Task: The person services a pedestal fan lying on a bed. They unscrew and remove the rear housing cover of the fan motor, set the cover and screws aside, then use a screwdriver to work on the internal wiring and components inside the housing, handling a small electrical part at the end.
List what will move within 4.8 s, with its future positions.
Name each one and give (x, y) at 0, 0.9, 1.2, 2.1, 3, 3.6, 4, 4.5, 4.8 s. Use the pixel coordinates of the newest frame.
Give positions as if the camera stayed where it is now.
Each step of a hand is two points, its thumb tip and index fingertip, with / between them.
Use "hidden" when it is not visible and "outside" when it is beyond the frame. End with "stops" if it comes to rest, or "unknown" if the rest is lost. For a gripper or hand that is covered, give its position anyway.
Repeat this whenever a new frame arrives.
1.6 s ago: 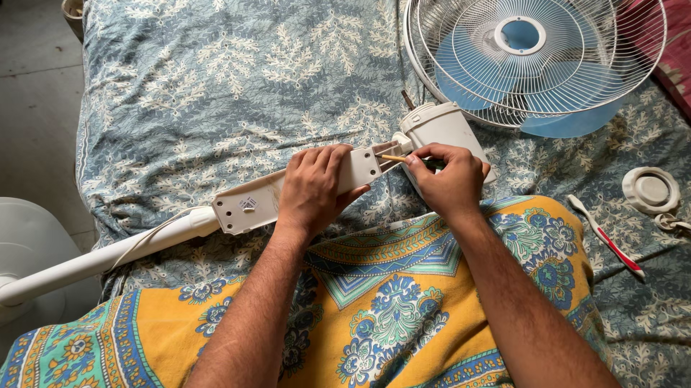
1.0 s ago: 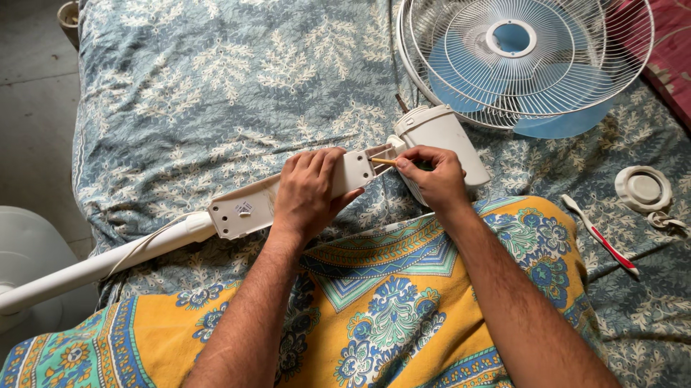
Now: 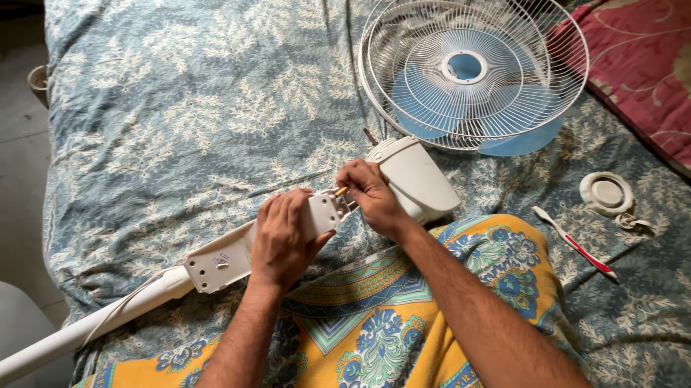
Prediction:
white plastic cover plate: (265, 244) (274, 238) (276, 236) (286, 235) (298, 224) (290, 232) (301, 225) (312, 208) (322, 197)
green-handled screwdriver: (348, 189) (362, 192) (363, 192) (401, 132) (374, 205) (354, 236) (368, 226) (382, 215) (393, 207)
left hand: (335, 233)/(306, 193) (323, 210)/(304, 185) (305, 202)/(310, 196) (314, 198)/(316, 200) (314, 177)/(315, 193) (286, 194)/(312, 205) (321, 175)/(326, 200) (338, 162)/(329, 188) (379, 151)/(354, 188)
right hand: (346, 186)/(338, 186) (361, 188)/(355, 191) (365, 189)/(362, 191) (396, 132)/(397, 137) (353, 203)/(358, 210) (319, 231)/(320, 238) (339, 218)/(340, 221) (350, 207)/(362, 208) (366, 201)/(373, 207)

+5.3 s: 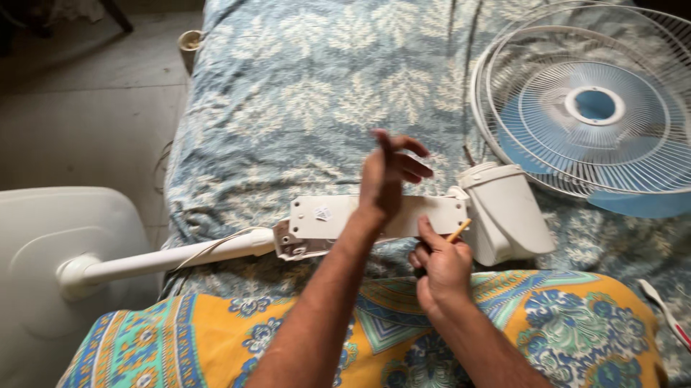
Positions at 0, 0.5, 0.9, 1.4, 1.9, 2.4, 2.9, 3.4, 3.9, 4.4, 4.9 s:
white plastic cover plate: (378, 217) (369, 217) (365, 218) (367, 215) (364, 213) (363, 214) (363, 213) (370, 214) (361, 221) (355, 219) (332, 219)
green-handled screwdriver: (449, 239) (439, 240) (436, 238) (435, 238) (431, 237) (429, 237) (428, 238) (434, 242) (426, 250) (419, 246) (406, 247)
small dark screw: hidden (386, 207) (386, 207) (386, 207) (377, 201) (368, 196) (360, 160) (343, 125) (344, 127) stops
left hand: (375, 127)/(426, 150) (371, 204)/(377, 192) (374, 218)/(378, 206) (374, 220)/(375, 215) (368, 210)/(368, 193) (361, 201)/(359, 199) (352, 164)/(353, 168) (340, 132)/(336, 134) (334, 141)/(328, 137) (332, 141)/(328, 131) (367, 247)/(376, 186)
right hand: (425, 219)/(433, 234) (415, 219)/(419, 229) (411, 218)/(412, 228) (411, 214)/(414, 226) (406, 215)/(409, 225) (404, 216)/(407, 226) (404, 216)/(408, 226) (410, 221)/(415, 232) (404, 226)/(406, 237) (395, 226)/(398, 234) (385, 226)/(383, 236)

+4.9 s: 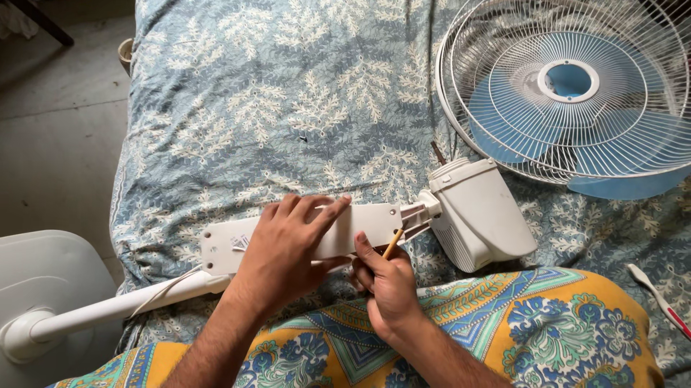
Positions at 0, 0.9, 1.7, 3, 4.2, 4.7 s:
white plastic cover plate: (302, 236) (258, 230) (252, 232) stops
green-handled screwdriver: (385, 255) (378, 240) (377, 238) (377, 237) (383, 255) (382, 254)
left hand: (343, 262)/(345, 196) (313, 258)/(301, 180) (307, 261)/(295, 182) (308, 264)/(300, 186) (307, 265)/(303, 190) (310, 265)/(308, 193)
right hand: (361, 235)/(360, 246) (379, 241)/(366, 235) (380, 244)/(367, 234) (378, 239)/(369, 234) (371, 237)/(361, 235) (367, 240)/(361, 233)

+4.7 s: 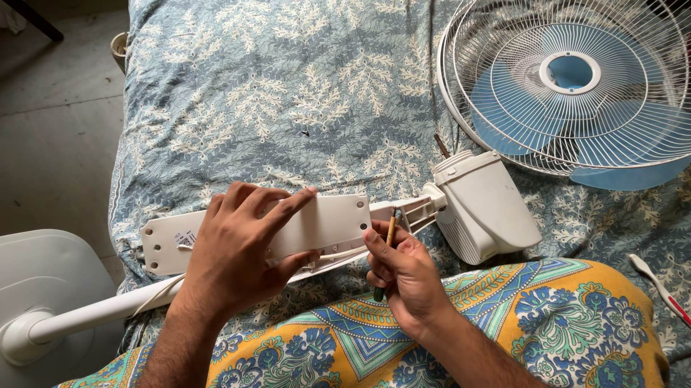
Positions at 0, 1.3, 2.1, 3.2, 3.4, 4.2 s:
white plastic cover plate: (257, 232) (332, 161) (322, 209) (334, 220) (332, 191) (447, 119)
green-handled screwdriver: (387, 248) (445, 208) (423, 251) (425, 271) (448, 261) (532, 182)
left hand: (315, 260)/(312, 187) (196, 174)/(239, 164) (245, 178)/(276, 158) (257, 181)/(289, 165) (261, 170)/(286, 156) (288, 140)/(282, 120)
right hand: (372, 234)/(365, 227) (409, 189)/(418, 173) (403, 223)/(400, 210) (408, 234)/(400, 221) (419, 222)/(421, 207) (520, 141)/(524, 150)

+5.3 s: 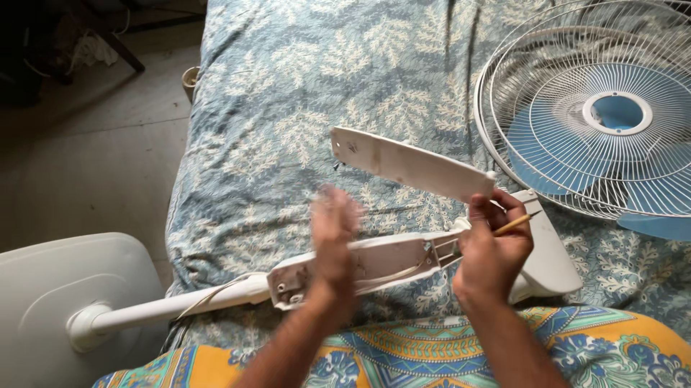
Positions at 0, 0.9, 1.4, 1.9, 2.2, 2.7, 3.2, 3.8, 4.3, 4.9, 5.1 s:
white plastic cover plate: (410, 165) (380, 173) (452, 175) (448, 178) (459, 177) (391, 188) (383, 204) (335, 205) (324, 200) (316, 205) (315, 205)
green-handled screwdriver: (501, 231) (420, 256) (523, 215) (518, 221) (531, 218) (478, 227) (473, 211) (494, 194) (496, 211) (410, 207) (356, 222)
left hand: (336, 199)/(334, 199) (350, 180)/(399, 173) (284, 190)/(325, 178) (261, 128)/(318, 117) (233, 139)/(289, 129) (279, 218)/(281, 207) (301, 218)/(292, 212) (306, 211)/(294, 206) (291, 210)/(277, 199) (292, 208)/(288, 207) (289, 213)/(283, 211)
right hand: (477, 201)/(489, 197) (409, 234)/(402, 221) (504, 188)/(497, 191) (497, 196)/(491, 194) (517, 192)/(513, 197) (482, 200)/(479, 195) (464, 188)/(465, 185) (498, 154)/(481, 160) (492, 207)/(480, 185) (406, 212)/(394, 197) (394, 214)/(389, 162)

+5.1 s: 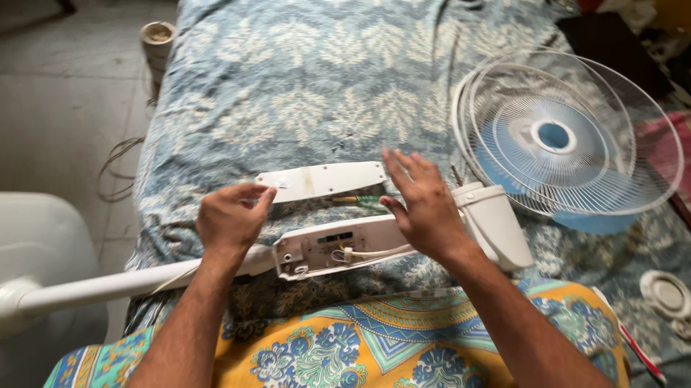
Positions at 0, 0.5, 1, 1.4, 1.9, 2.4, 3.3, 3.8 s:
white plastic cover plate: (322, 180) (317, 182) (267, 141) (268, 117) stops
red and white toothbrush: (626, 336) (626, 336) (626, 336) (626, 336) (626, 336) (596, 338) (489, 219) (484, 216)
left hand: (271, 191)/(263, 189) (259, 190)/(246, 179) (187, 137)/(185, 134) (223, 166)/(200, 142) (378, 240)/(364, 159) (386, 239)/(387, 174) (361, 268)/(345, 194) (345, 261)/(326, 193)
right hand: (382, 198)/(384, 150) (451, 249)/(457, 221) (441, 256)/(446, 232) (425, 273)/(428, 244) (529, 277)/(537, 266) (575, 331)/(587, 324) (472, 220)/(472, 215) (471, 219)/(474, 213)

